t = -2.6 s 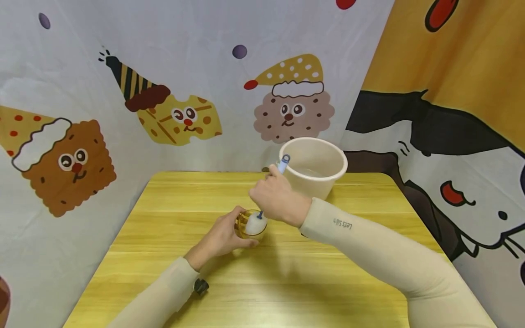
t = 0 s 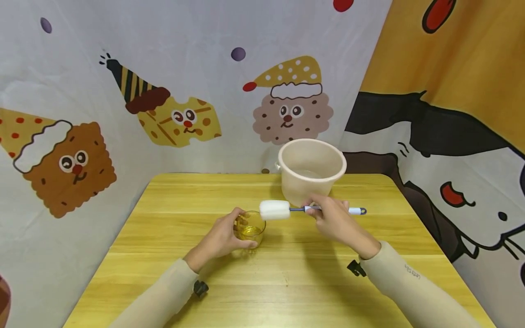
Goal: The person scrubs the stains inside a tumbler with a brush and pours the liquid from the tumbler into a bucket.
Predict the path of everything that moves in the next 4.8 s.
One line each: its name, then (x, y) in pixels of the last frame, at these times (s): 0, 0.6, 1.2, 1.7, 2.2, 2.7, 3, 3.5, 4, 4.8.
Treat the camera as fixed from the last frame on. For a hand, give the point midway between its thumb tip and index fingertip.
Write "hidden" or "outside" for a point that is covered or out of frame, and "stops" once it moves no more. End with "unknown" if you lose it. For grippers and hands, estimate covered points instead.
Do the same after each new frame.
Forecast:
yellow glass tumbler: (250, 230) (251, 229) (250, 229) (251, 229) (251, 229) (250, 229) (251, 229) (251, 229) (251, 229) (256, 201)
sponge brush with blue handle: (312, 210) (340, 221) (345, 224) (345, 225) stops
left hand: (254, 231) (254, 231) (254, 231) (254, 231) (254, 231) (253, 231) (254, 231) (254, 232) (254, 231) (261, 205)
right hand: (306, 211) (335, 221) (342, 225) (341, 225) (341, 214) (345, 190) (352, 173) (335, 151) stops

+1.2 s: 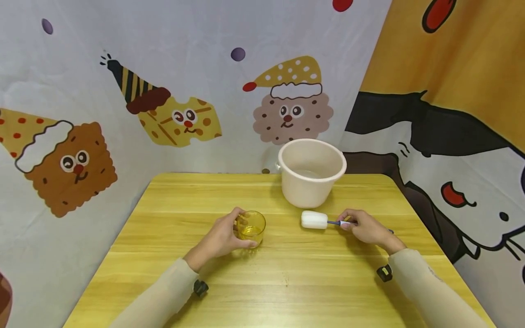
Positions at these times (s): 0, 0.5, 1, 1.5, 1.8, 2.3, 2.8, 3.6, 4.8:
yellow glass tumbler: (250, 229) (250, 229) (251, 228) (250, 229) (250, 229) (250, 229) (251, 229) (256, 201) (288, 151)
left hand: (254, 231) (254, 231) (254, 231) (253, 231) (253, 231) (253, 231) (254, 231) (261, 205) (293, 150)
right hand: (342, 225) (341, 226) (341, 214) (346, 190) (352, 173) (335, 151) (334, 154) stops

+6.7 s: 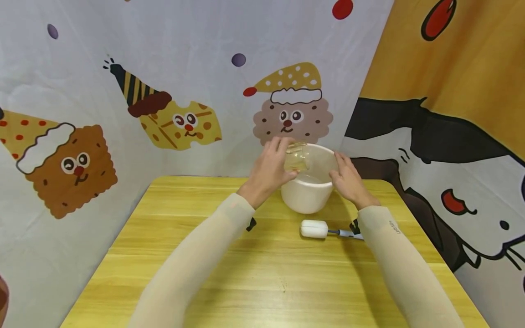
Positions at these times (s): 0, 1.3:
yellow glass tumbler: (296, 159) (257, 219)
left hand: (298, 157) (260, 221)

